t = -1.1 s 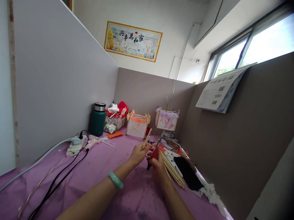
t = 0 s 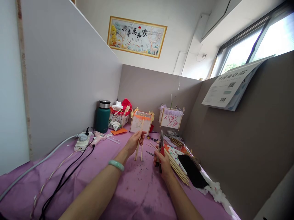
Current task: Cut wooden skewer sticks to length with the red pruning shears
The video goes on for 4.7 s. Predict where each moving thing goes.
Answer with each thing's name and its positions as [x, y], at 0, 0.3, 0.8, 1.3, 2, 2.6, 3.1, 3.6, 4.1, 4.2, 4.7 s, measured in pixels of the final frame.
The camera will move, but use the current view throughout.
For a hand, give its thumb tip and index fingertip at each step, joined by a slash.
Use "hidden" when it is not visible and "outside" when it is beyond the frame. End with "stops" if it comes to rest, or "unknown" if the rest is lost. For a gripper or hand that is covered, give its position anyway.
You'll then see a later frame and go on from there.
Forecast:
red pruning shears: [161, 147] [157, 149] [155, 148] [152, 149] [151, 148] [150, 148] [149, 147] [150, 147] [150, 147] [151, 146] [156, 145]
left hand: [142, 132]/[146, 133] [144, 135]/[146, 136] [146, 136]/[146, 137] [146, 136]/[146, 138] [145, 137]/[145, 138] [145, 138]/[144, 140] [144, 137]/[143, 141] [143, 136]/[143, 137] [145, 136]/[144, 139] [146, 137]/[145, 140] [143, 134]/[143, 131]
right hand: [156, 150]/[156, 146] [151, 154]/[153, 146] [154, 156]/[157, 143] [152, 158]/[155, 144] [151, 159]/[152, 146] [150, 158]/[153, 148] [148, 157]/[154, 148] [151, 157]/[155, 145] [151, 157]/[156, 143] [153, 155]/[159, 143] [155, 154]/[160, 144]

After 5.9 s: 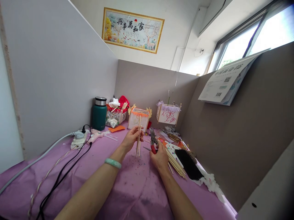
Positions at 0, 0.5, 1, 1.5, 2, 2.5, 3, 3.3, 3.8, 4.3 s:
red pruning shears: [154, 142] [154, 142] [154, 142] [156, 141] [158, 138] [157, 136] [156, 137] [155, 136] [156, 138] [146, 147]
pair of wooden skewers: [139, 138] [140, 142] [141, 145] [139, 145] [139, 145] [139, 144] [139, 145] [139, 144] [139, 133] [126, 141]
left hand: [142, 131]/[143, 128] [145, 132]/[147, 128] [148, 134]/[150, 129] [143, 131]/[147, 132] [146, 131]/[145, 135] [145, 132]/[144, 135] [145, 132]/[144, 136] [145, 132]/[144, 135] [149, 129]/[147, 132] [136, 136]/[136, 137]
right hand: [153, 151]/[157, 141] [153, 151]/[158, 140] [153, 151]/[158, 140] [154, 149]/[157, 138] [166, 148]/[161, 139] [165, 145]/[160, 137] [163, 144]/[160, 138] [164, 142]/[161, 137] [160, 147]/[155, 141] [145, 155]/[142, 151]

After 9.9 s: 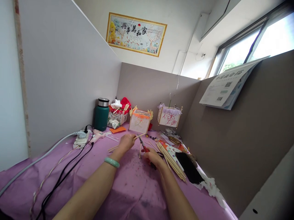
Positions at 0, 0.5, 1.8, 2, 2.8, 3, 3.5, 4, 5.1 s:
red pruning shears: [145, 149] [150, 148] [154, 148] [151, 149] [144, 143] [144, 143] [147, 141] [144, 143] [145, 146]
pair of wooden skewers: [126, 142] [127, 141] [127, 136] [126, 138] stops
left hand: [138, 137]/[136, 140] [137, 136]/[136, 137] [135, 130]/[135, 129] [135, 132]/[137, 129] [138, 133]/[140, 134] stops
right hand: [144, 158]/[142, 152] [148, 150]/[146, 149] [160, 141]/[147, 144] [152, 143]/[144, 147] [146, 152]/[151, 139] [144, 151]/[150, 139] [145, 151]/[148, 138] [144, 153]/[146, 139] [146, 154]/[143, 143]

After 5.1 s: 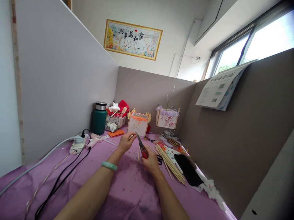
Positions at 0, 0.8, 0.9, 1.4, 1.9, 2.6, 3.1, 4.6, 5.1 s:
red pruning shears: [143, 149] [145, 156] stops
pair of wooden skewers: [125, 142] [118, 152] [118, 152] [114, 154] stops
lavender paper sheet: hidden hidden hidden hidden hidden hidden hidden [148, 132] [142, 137]
left hand: [136, 135]/[137, 136] [129, 147]/[128, 145] [130, 146]/[128, 144] [137, 143]/[136, 136] [142, 141]/[141, 142] [143, 141]/[142, 145] [142, 140]/[142, 143] [150, 128]/[155, 130] unknown
right hand: [144, 157]/[141, 146] [142, 154]/[149, 150] [143, 153]/[150, 149] [150, 148]/[148, 144] [169, 145]/[169, 144] unknown

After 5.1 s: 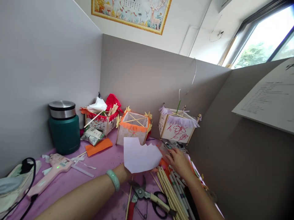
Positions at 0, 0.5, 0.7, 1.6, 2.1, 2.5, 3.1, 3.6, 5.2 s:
lavender paper sheet: [134, 169] [117, 188] [123, 184] [89, 175] [83, 173] [102, 172] [112, 183] [110, 178] [98, 173]
green and white snack packet: [94, 136] [94, 136] [94, 136] [100, 138] [104, 139] [121, 159] [117, 163] [121, 159] [123, 156]
right hand: [167, 154]/[166, 150] [133, 160]/[140, 165] [129, 157]/[135, 163] unknown

